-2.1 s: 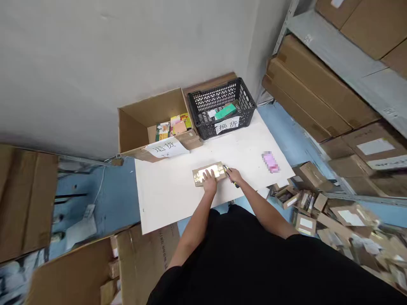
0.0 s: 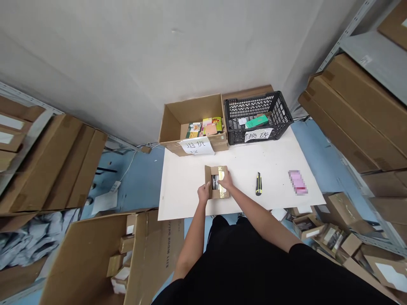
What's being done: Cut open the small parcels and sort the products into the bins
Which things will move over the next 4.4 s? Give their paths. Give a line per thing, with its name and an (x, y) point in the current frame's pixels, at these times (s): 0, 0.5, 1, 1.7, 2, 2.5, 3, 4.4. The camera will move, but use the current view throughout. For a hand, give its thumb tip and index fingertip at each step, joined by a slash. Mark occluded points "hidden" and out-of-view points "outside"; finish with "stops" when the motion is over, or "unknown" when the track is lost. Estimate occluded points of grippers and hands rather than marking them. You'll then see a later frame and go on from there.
small brown cardboard parcel: (217, 182) (207, 182) (208, 182) (208, 184) (209, 182) (210, 181) (204, 179) (184, 180)
green and white product box: hidden (206, 184) (206, 184) (206, 184) (205, 183) (205, 182) (193, 182) (219, 177)
left hand: (208, 182)/(209, 190) (196, 182)/(198, 181) (205, 196)/(207, 197) (206, 201)/(204, 200) (206, 199)/(205, 197) (207, 197)/(209, 188) (202, 194)/(202, 192) (220, 176)/(221, 171)

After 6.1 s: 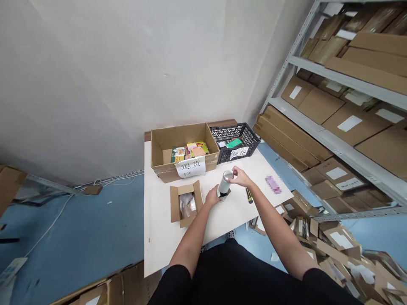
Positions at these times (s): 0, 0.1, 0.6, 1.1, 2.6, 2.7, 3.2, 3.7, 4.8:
green and white product box: hidden (221, 193) (221, 196) (221, 196) (221, 195) (221, 194) (218, 195) (218, 196) (223, 161)
pale blue cylindrical bottle: (225, 182) (228, 174) (225, 171) (223, 167) (219, 183) (221, 185) (219, 193) hidden hidden
right hand: (227, 182)/(231, 175) (230, 174)/(236, 168) (227, 183)/(228, 161) (223, 183)/(234, 157) (225, 186)/(225, 193) (226, 186)/(226, 194) (224, 189)/(222, 193) (224, 199)/(224, 194) (232, 159)/(232, 155)

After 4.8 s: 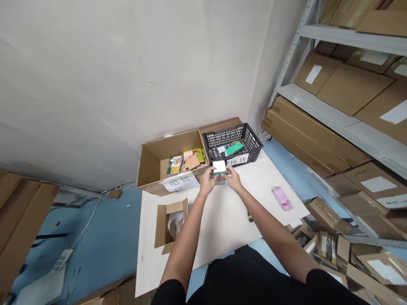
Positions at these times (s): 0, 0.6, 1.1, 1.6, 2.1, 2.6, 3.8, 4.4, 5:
small brown cardboard parcel: (172, 225) (172, 225) (174, 229) (192, 221) (328, 230) hidden hidden hidden hidden
green and white product box: (219, 171) (226, 148) (242, 147) stops
left hand: (215, 176)/(216, 169) (200, 161)/(196, 148) (176, 248)/(174, 236) (191, 243)/(195, 239) (300, 242)/(305, 242) outside outside outside outside
right hand: (222, 175)/(223, 169) (215, 156)/(215, 148) (184, 232)/(177, 221) (209, 236)/(206, 234) (324, 257)/(319, 252) outside outside outside outside

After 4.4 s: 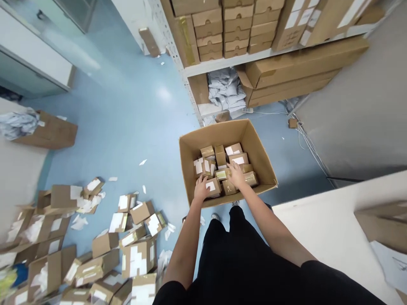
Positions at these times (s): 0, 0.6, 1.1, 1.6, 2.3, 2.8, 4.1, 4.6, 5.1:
small taped parcel with white label: (200, 166) (200, 165) (206, 164) (215, 158) (324, 218) (341, 272) outside outside outside
left hand: (208, 187)/(207, 176) (203, 174)/(200, 170) (212, 173)/(204, 167) (217, 173)/(216, 163) (301, 229)/(316, 218) (325, 279)/(334, 263) outside/(365, 302) outside outside
right hand: (229, 174)/(227, 164) (217, 175)/(215, 165) (214, 174)/(211, 164) (226, 171)/(223, 159) (311, 236)/(327, 225) (317, 280)/(331, 273) outside outside outside

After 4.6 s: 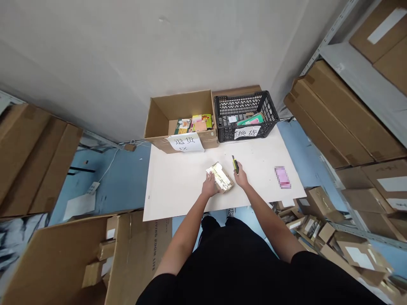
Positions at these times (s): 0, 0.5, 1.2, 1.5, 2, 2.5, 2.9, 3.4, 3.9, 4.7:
black and yellow utility knife: (235, 165) (222, 175) (241, 190) (239, 178) (242, 182) (242, 186) (245, 193) (232, 169) (236, 178) (244, 186)
left hand: (221, 192)/(214, 173) (221, 192)/(215, 173) (221, 191)/(216, 173) (228, 190)/(217, 176) (224, 189)/(222, 176) (228, 186)/(222, 175) (227, 185)/(222, 175) (215, 185)/(211, 181) (221, 194)/(223, 179) (227, 186)/(225, 180)
right hand: (236, 172)/(237, 162) (222, 181)/(218, 172) (238, 193)/(233, 187) (233, 181)/(242, 173) (240, 181)/(241, 178) (236, 180)/(240, 186) (241, 188)/(244, 192) (225, 171)/(232, 170) (227, 183)/(235, 180) (239, 180)/(242, 185)

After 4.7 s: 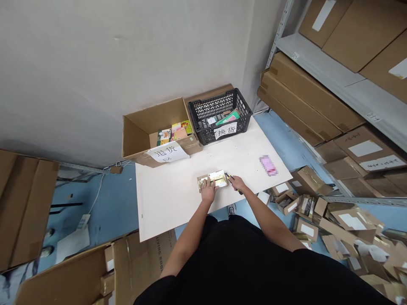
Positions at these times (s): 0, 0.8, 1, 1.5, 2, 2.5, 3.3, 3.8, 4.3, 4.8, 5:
black and yellow utility knife: (233, 182) (229, 177) (226, 175) (207, 184) (183, 184) (174, 182) (198, 202) (196, 190) (200, 189) (210, 192) (212, 196)
small taped parcel with white label: (212, 180) (214, 180) (215, 181) (195, 182) (173, 188) (174, 189) (181, 188) (184, 187) (185, 187) (187, 190) (189, 191)
left hand: (217, 186)/(215, 181) (212, 185)/(205, 178) (215, 189)/(210, 182) (191, 193)/(190, 185) (174, 199)/(169, 183) (177, 200)/(172, 183) (182, 197)/(176, 184) (190, 196)/(184, 188) (190, 195)/(184, 188) (186, 198)/(186, 189) (190, 199)/(191, 188)
right hand: (227, 177)/(231, 182) (221, 178)/(226, 176) (224, 170)/(224, 172) (205, 176)/(205, 180) (179, 179)/(179, 180) (173, 185)/(173, 177) (188, 200)/(190, 197) (195, 193)/(191, 188) (205, 196)/(198, 191) (206, 190)/(206, 183) (207, 191)/(209, 188)

